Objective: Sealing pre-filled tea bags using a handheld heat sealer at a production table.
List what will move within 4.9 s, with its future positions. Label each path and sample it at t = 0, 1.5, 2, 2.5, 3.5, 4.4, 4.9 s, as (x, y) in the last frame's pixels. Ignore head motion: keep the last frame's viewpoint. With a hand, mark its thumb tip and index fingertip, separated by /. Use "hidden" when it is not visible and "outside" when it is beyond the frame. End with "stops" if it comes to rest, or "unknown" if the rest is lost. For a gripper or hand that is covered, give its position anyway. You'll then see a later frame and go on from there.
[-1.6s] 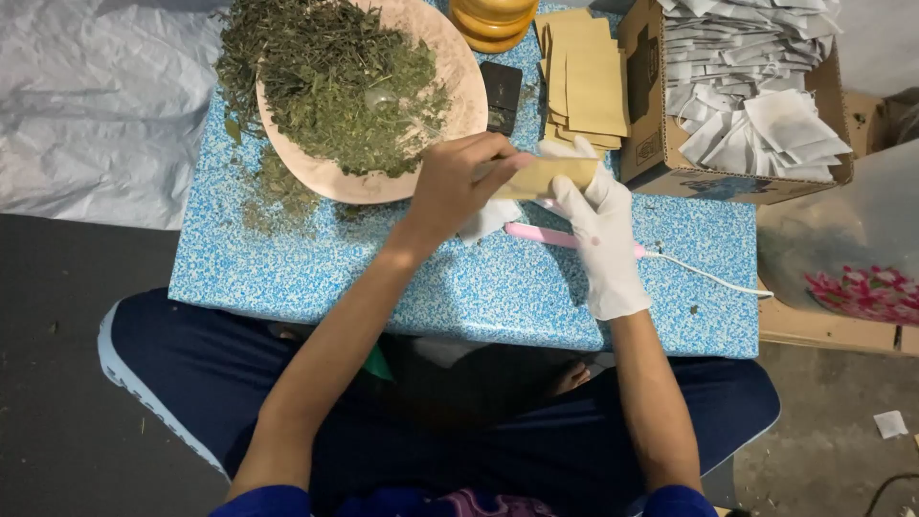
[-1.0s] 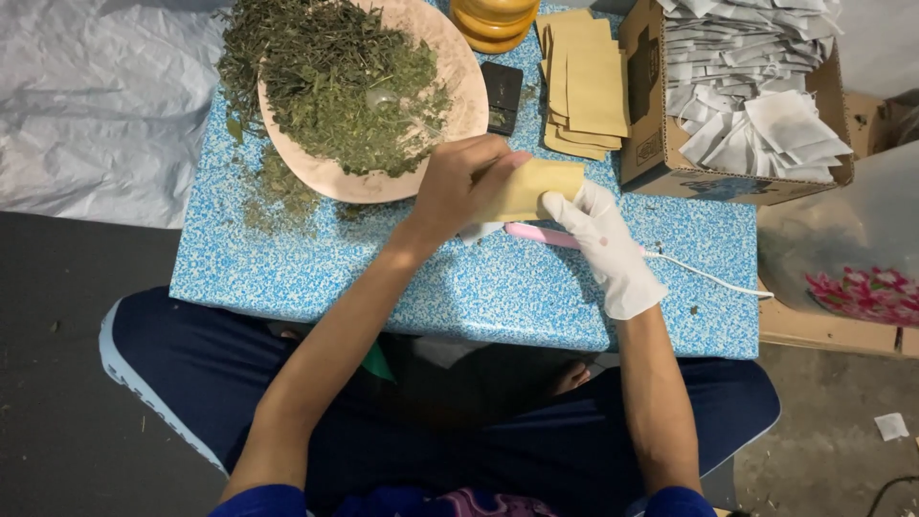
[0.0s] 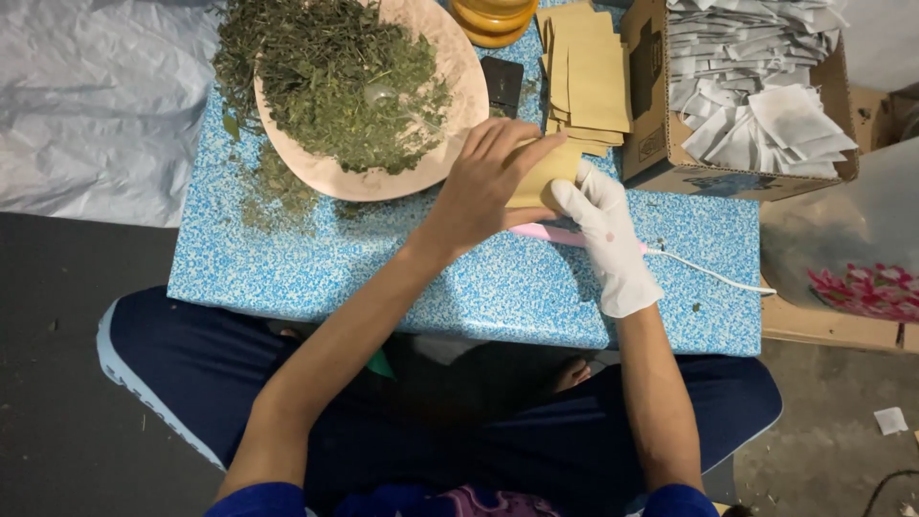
kraft paper pouch: (540, 175) (527, 159) (505, 142) (507, 146) (486, 127) (497, 136) (506, 145)
white filled tea bag: (492, 221) (492, 221) (492, 221) (481, 222) (565, 158) (590, 152) (614, 150)
left hand: (554, 210)/(566, 136) (550, 191)/(556, 124) (540, 182)/(535, 103) (549, 177)/(537, 108) (531, 161)/(500, 80) (534, 174)/(518, 92) (542, 193)/(536, 100)
right hand: (559, 184)/(555, 177) (601, 170)/(566, 161) (513, 192)/(527, 181) (497, 190)/(546, 130) (586, 149)/(580, 154) (608, 145)/(611, 158) (633, 149)/(623, 142)

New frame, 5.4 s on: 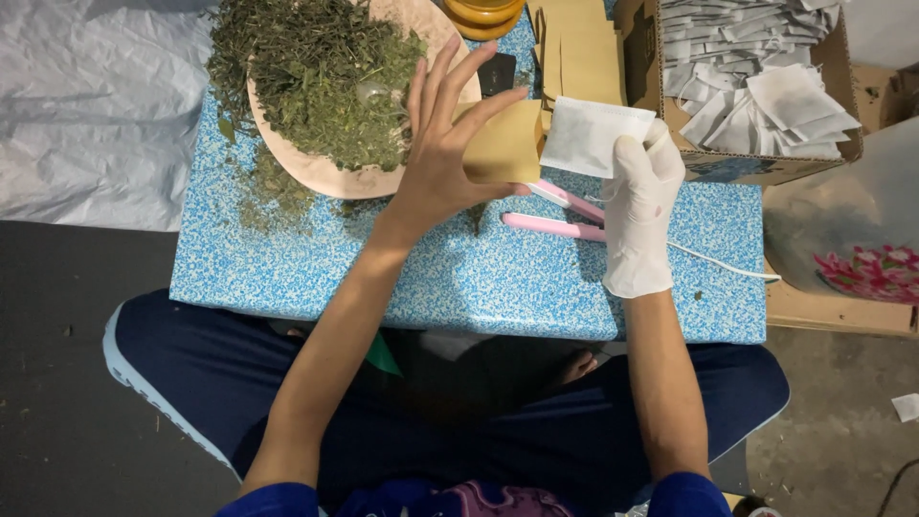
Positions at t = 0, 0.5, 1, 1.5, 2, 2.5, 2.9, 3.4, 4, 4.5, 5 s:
kraft paper pouch: (498, 141) (498, 141) (497, 143) (499, 143) (503, 148) (509, 152) (511, 155) (516, 156) (512, 151) (516, 153) (527, 159)
white filled tea bag: (595, 138) (590, 143) (585, 146) (581, 149) (581, 150) (577, 152) (572, 150) (568, 147) (556, 146) (555, 146) hidden
left hand: (534, 194)/(527, 91) (533, 197)/(527, 94) (534, 196)/(529, 93) (534, 194)/(528, 93) (537, 198)/(534, 99) (538, 203)/(541, 103) (542, 209)/(545, 109) (541, 209)/(549, 110) (549, 194)/(538, 104) (556, 187)/(543, 107) (527, 189)/(545, 124)
right hand: (622, 139)/(618, 137) (613, 142)/(611, 140) (604, 146)/(607, 146) (599, 146)/(607, 153) (593, 148)/(602, 157) (581, 151)/(580, 138) (570, 155)/(572, 148) (559, 149)/(563, 160) (576, 158)/(525, 146) (547, 139)/(536, 108) (518, 188)/(515, 162)

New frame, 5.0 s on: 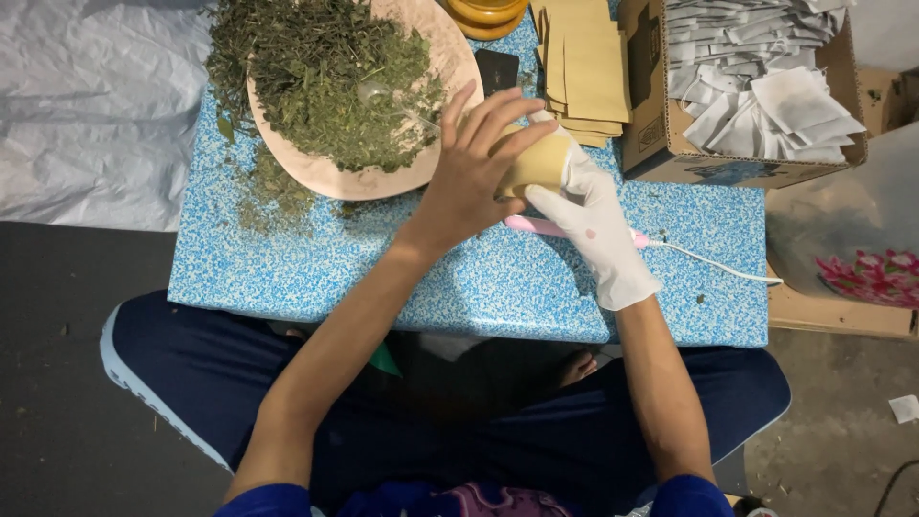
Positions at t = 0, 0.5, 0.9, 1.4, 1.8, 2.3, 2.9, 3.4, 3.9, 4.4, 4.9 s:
kraft paper pouch: (531, 161) (531, 160) (535, 162) (539, 165) (541, 166) (556, 144) (551, 151) (505, 144) (516, 155) stops
left hand: (530, 191)/(550, 126) (544, 187)/(554, 123) (551, 191)/(558, 129) (524, 176)/(536, 117) (534, 195)/(542, 108) (508, 141)/(504, 149) (555, 205)/(548, 103) (528, 169)/(505, 90) (532, 171)/(521, 103) (538, 160)/(520, 100) (541, 165)/(521, 100)
right hand: (522, 191)/(519, 164) (549, 159)/(529, 173) (599, 139)/(542, 128) (538, 174)/(520, 181) (580, 175)/(553, 177) (580, 165)/(559, 138) (556, 165)/(537, 156) (570, 172)/(583, 133) (567, 173)/(560, 185) (578, 169)/(563, 153) (568, 164)/(565, 175)

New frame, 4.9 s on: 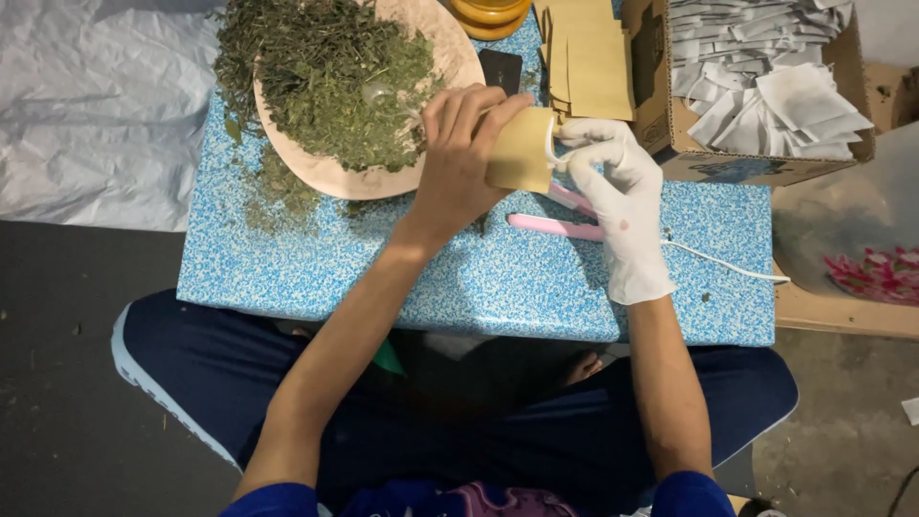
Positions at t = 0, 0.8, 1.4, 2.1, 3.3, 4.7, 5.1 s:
kraft paper pouch: (518, 148) (518, 145) (517, 149) (525, 166) (525, 168) (522, 159) (520, 156)
left hand: (545, 163)/(525, 99) (546, 164)/(522, 94) (542, 168)/(524, 103) (514, 186)/(544, 123) (519, 193)/(548, 126) (548, 175)/(534, 111) (531, 169)/(532, 109)
right hand: (571, 162)/(568, 173) (573, 163)/(579, 149) (556, 163)/(558, 146) (565, 163)/(533, 174) (552, 168)/(567, 167) (562, 181)/(534, 189) (590, 194)/(549, 160)

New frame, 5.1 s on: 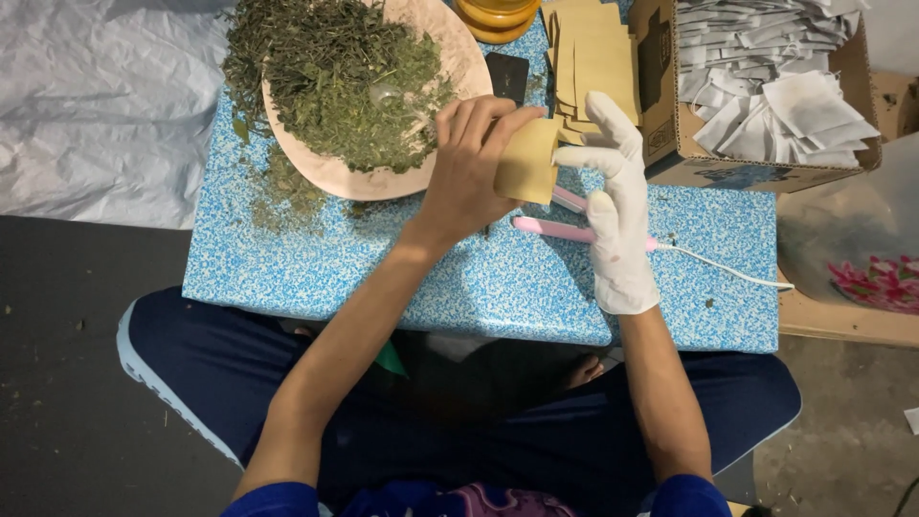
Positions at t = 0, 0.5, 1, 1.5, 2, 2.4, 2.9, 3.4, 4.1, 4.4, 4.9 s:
kraft paper pouch: (526, 159) (521, 159) (527, 166) (524, 168) (524, 171) (519, 178) (521, 185) (524, 198) (525, 180) (534, 188) (536, 184)
left hand: (537, 172)/(538, 113) (547, 172)/(537, 112) (559, 178)/(545, 119) (537, 192)/(554, 122) (532, 194)/(548, 133) (522, 206)/(554, 152) (528, 214)/(558, 158) (534, 227)/(556, 175) (540, 216)/(562, 131) (545, 214)/(549, 173) (528, 161)/(507, 190)
right hand: (597, 198)/(556, 164) (554, 199)/(533, 156) (525, 213)/(519, 185) (541, 201)/(532, 177) (549, 195)/(529, 178) (536, 234)/(536, 166) (519, 229)/(544, 183) (506, 262)/(534, 128) (550, 186)/(579, 119) (539, 189)/(557, 173) (554, 176)/(568, 177)

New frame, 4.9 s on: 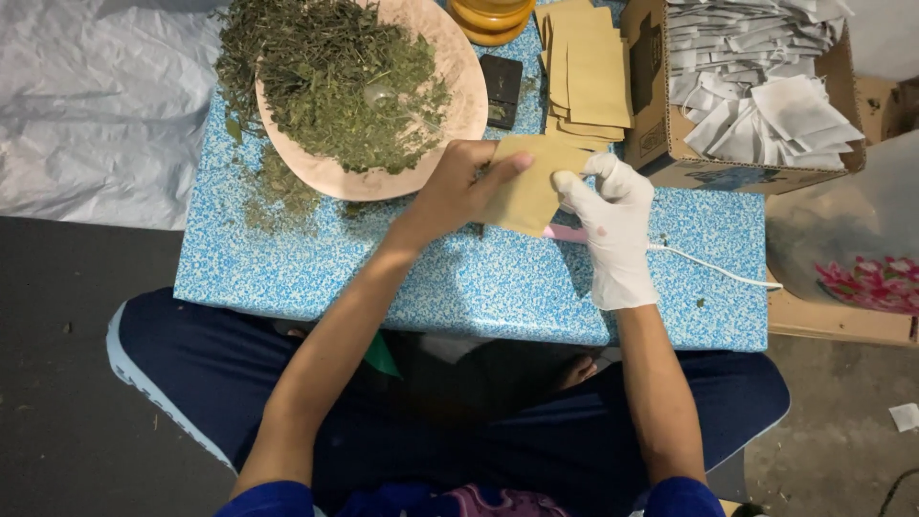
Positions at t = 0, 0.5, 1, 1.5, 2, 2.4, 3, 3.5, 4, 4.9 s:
kraft paper pouch: (531, 184) (542, 184) (540, 172) (521, 149) (513, 145) (518, 139) (519, 151) (533, 162) (533, 167) (522, 189)
pink handheld heat sealer: (567, 233) (567, 233) (567, 233) (566, 221) (581, 200) (622, 143) (561, 139) (567, 147) (569, 147) (550, 160)
left hand: (523, 161)/(502, 190) (548, 179)/(528, 190) (529, 169)/(512, 173) (505, 134)/(484, 148) (496, 126)/(487, 132) (499, 125)/(499, 131) (503, 145)/(517, 145) (524, 145)/(525, 149) (524, 145)/(528, 150) (543, 170)/(540, 144)
right hand: (549, 177)/(562, 177) (573, 167)/(579, 164) (582, 156)/(580, 157) (535, 239)/(532, 205) (555, 224)/(579, 174) (583, 168)/(621, 124) (536, 169)/(568, 128) (535, 173)/(570, 138) (539, 168)/(573, 140) (525, 176)/(554, 156)

